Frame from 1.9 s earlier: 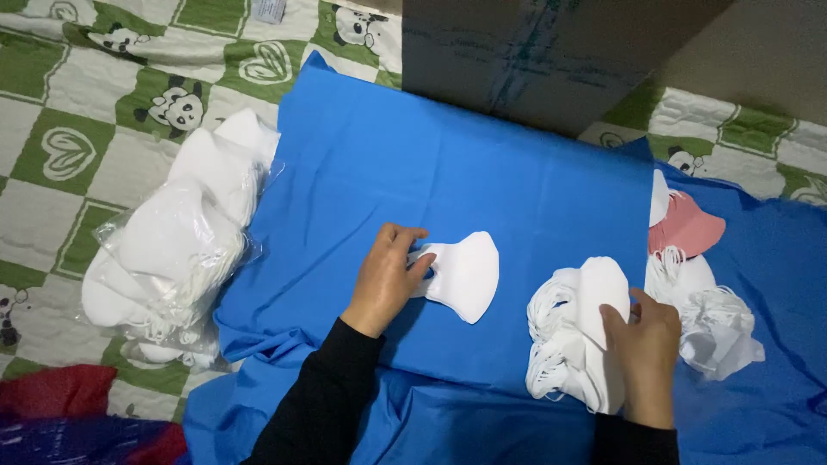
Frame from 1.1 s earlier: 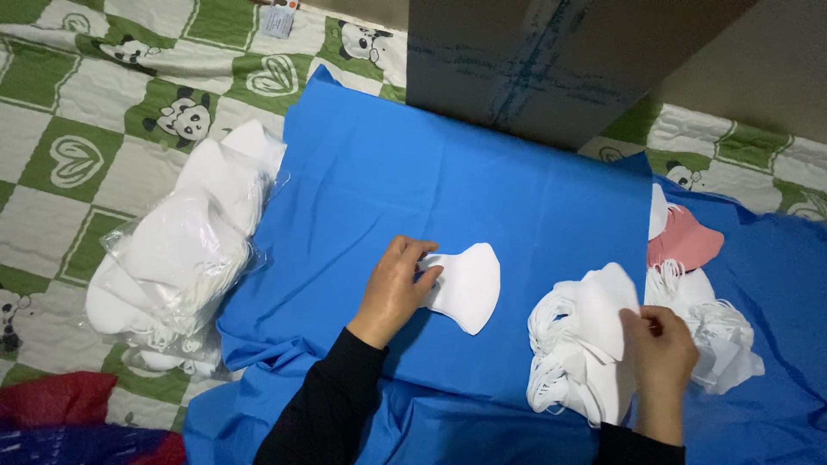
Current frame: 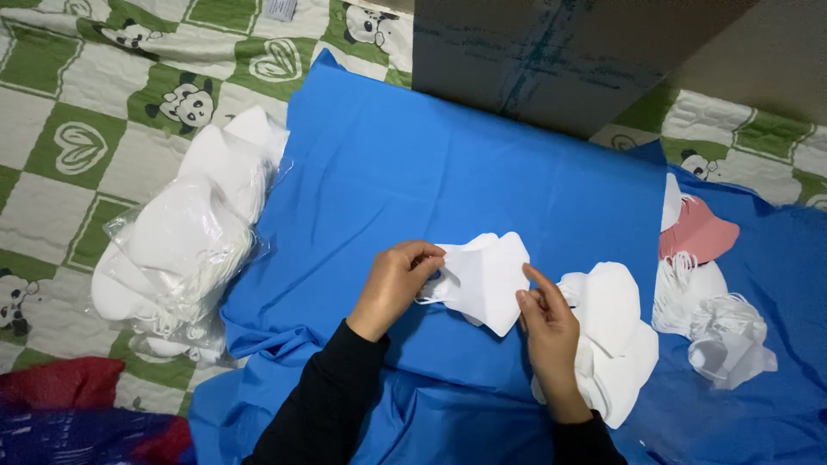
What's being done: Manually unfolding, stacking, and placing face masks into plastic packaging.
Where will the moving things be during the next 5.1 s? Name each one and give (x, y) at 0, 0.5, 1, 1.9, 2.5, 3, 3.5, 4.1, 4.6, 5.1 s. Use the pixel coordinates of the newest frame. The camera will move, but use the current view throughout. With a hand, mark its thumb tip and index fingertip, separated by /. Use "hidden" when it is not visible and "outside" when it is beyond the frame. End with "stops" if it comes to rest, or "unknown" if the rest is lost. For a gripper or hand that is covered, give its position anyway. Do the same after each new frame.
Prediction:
white folded face mask: (488, 282) (470, 274) (465, 273) (473, 275) stops
white folded face mask: (605, 306) (605, 306) (605, 306) (605, 306) (605, 306) (605, 306) (605, 306) (603, 306) (602, 304) (565, 328)
left hand: (439, 263)/(441, 257) (428, 257)/(429, 248) (422, 262)/(423, 250) (410, 261)/(405, 254) (433, 262)/(426, 225) (440, 254)/(436, 227) (444, 257)/(441, 230) (446, 260)/(444, 231) (447, 261)/(445, 229) (506, 333)/(498, 241)
right hand: (519, 298)/(525, 267) (505, 284)/(500, 264) (499, 286)/(494, 262) (410, 300)/(441, 243) (621, 314)/(652, 299) (613, 321)/(637, 305) (613, 318)/(633, 288) (621, 320)/(633, 308) (627, 312)/(631, 305) (588, 350)/(598, 332)

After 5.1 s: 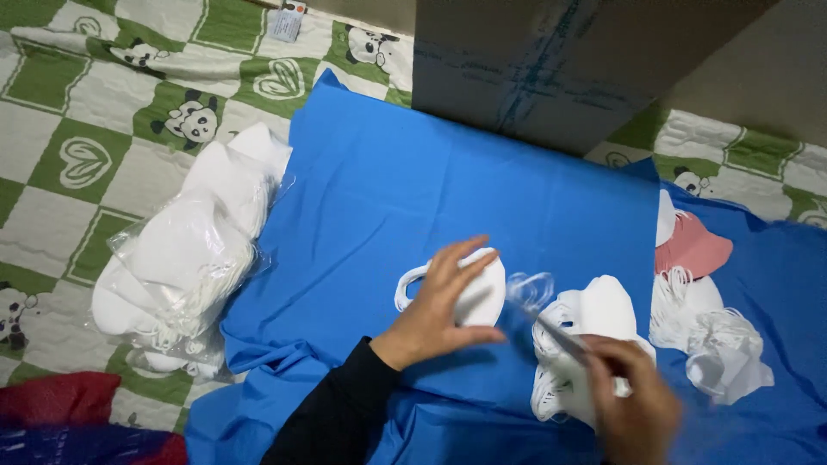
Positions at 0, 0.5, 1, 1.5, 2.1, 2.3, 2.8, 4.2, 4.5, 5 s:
white folded face mask: (563, 340) (495, 299) (474, 290) (469, 289) (471, 289) (471, 289) (471, 289) hidden hidden hidden
white folded face mask: (602, 307) (602, 307) (602, 307) (602, 307) (602, 307) (602, 307) (598, 317) (478, 295) (470, 291) (469, 290)
left hand: (506, 344)/(498, 254) (451, 272)/(451, 270) (429, 270)/(427, 260) (419, 280)/(420, 258) (428, 285)/(422, 251) (432, 265)/(422, 241) (436, 265)/(430, 245) (429, 274)/(430, 267) (429, 274)/(429, 262) (412, 276)/(418, 262)
right hand: (587, 362)/(596, 344) (523, 318)/(524, 291) (503, 304)/(499, 281) (502, 305)/(488, 280) (518, 310)/(521, 279) (617, 320)/(629, 299) (602, 332)/(633, 316) (504, 313)/(512, 279) (499, 305)/(500, 278) (494, 307)/(485, 283)

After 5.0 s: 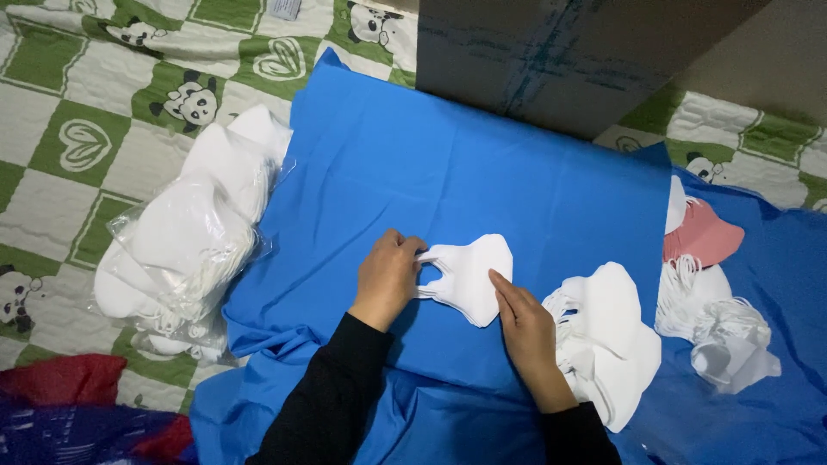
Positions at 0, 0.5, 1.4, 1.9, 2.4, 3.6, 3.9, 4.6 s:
white folded face mask: (607, 307) (607, 307) (601, 305) (600, 307) (595, 302) (468, 276) (467, 276) (474, 279)
left hand: (415, 264)/(421, 250) (412, 265)/(414, 250) (447, 262)/(442, 233) (445, 257)/(443, 233) (477, 280)/(471, 237) (412, 274)/(409, 254) (408, 267)/(407, 255) (433, 256)/(425, 226)
right hand: (498, 295)/(490, 271) (500, 296)/(493, 269) (609, 323)/(638, 309) (610, 323)/(632, 317) (633, 334)/(644, 330) (496, 293)/(489, 267) (497, 291)/(487, 265) (592, 317)/(607, 286)

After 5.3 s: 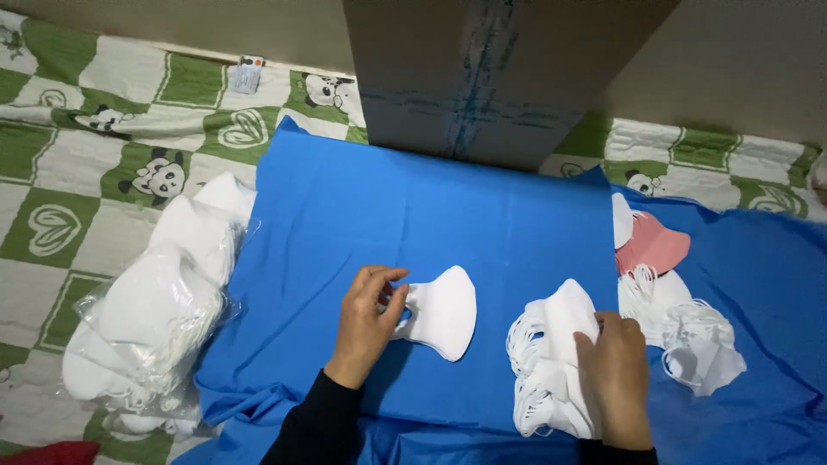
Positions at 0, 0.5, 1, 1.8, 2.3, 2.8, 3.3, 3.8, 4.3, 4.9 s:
white folded face mask: (567, 323) (537, 321) (458, 322) (449, 324) (460, 330) (481, 332) (481, 332) (481, 332) hidden hidden
white folded face mask: hidden (585, 331) (585, 331) (585, 331) (585, 331) (585, 331) (581, 336) (521, 358) (466, 329) (462, 326)
left hand: (407, 289)/(406, 273) (430, 305)/(428, 282) (400, 303)/(396, 289) (382, 313)/(385, 292) (385, 313)/(381, 289) (391, 288)/(385, 267) (398, 289)/(393, 269) (445, 346)/(441, 312) (399, 301)/(388, 300) (394, 306)/(390, 289)
right hand: (579, 339)/(597, 321) (567, 337)/(572, 318) (482, 328)/(481, 296) (465, 327)/(452, 304) (469, 331)/(457, 301) (573, 330)/(594, 307) (586, 328)/(590, 319) (513, 350)/(518, 315) (475, 322)/(474, 292) (469, 322)/(455, 300)

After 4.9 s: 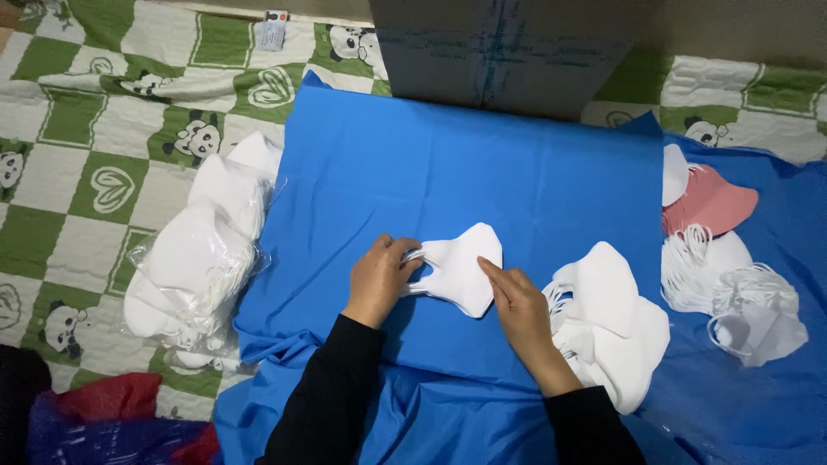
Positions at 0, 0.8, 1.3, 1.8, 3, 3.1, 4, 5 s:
white folded face mask: (463, 269) (460, 268) (457, 251) (457, 251) (457, 251) (457, 251) hidden hidden
white folded face mask: (600, 287) (600, 287) (600, 287) (595, 280) (491, 286) (482, 277) (453, 263) (458, 259)
left hand: (418, 263)/(415, 247) (413, 270)/(405, 257) (415, 247)/(406, 230) (416, 243)/(413, 231) (458, 289)/(460, 274) (438, 270)/(440, 267) (414, 268)/(418, 246) (430, 259)/(415, 230)
right hand: (494, 282)/(480, 259) (490, 283)/(478, 260) (591, 298)/(633, 266) (598, 294)/(630, 270) (532, 303)/(558, 250) (523, 297)/(545, 250) (491, 281)/(489, 255) (620, 299)/(650, 271)

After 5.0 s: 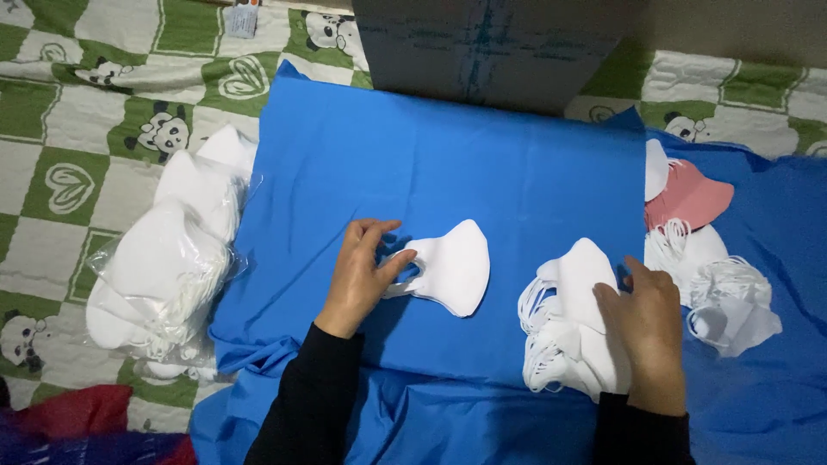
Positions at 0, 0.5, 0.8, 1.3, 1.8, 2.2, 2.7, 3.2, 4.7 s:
white folded face mask: (580, 282) (579, 281) (578, 283) (501, 298) (455, 271) (448, 269) (448, 267) (453, 262) (453, 262)
left hand: (414, 256)/(398, 225) (407, 251)/(399, 225) (413, 251)/(406, 224) (472, 312)/(475, 266) (419, 258)/(415, 247) (414, 257)/(413, 244) (406, 262)/(407, 240) (400, 265)/(406, 239) (458, 290)/(465, 277)
right hand: (601, 292)/(629, 264) (592, 297)/(613, 277) (613, 288)/(621, 279) (543, 313)/(549, 276) (491, 283)/(488, 255) (482, 278)/(478, 250) (481, 278)/(474, 253) (436, 303)/(425, 273) (598, 304)/(613, 275)

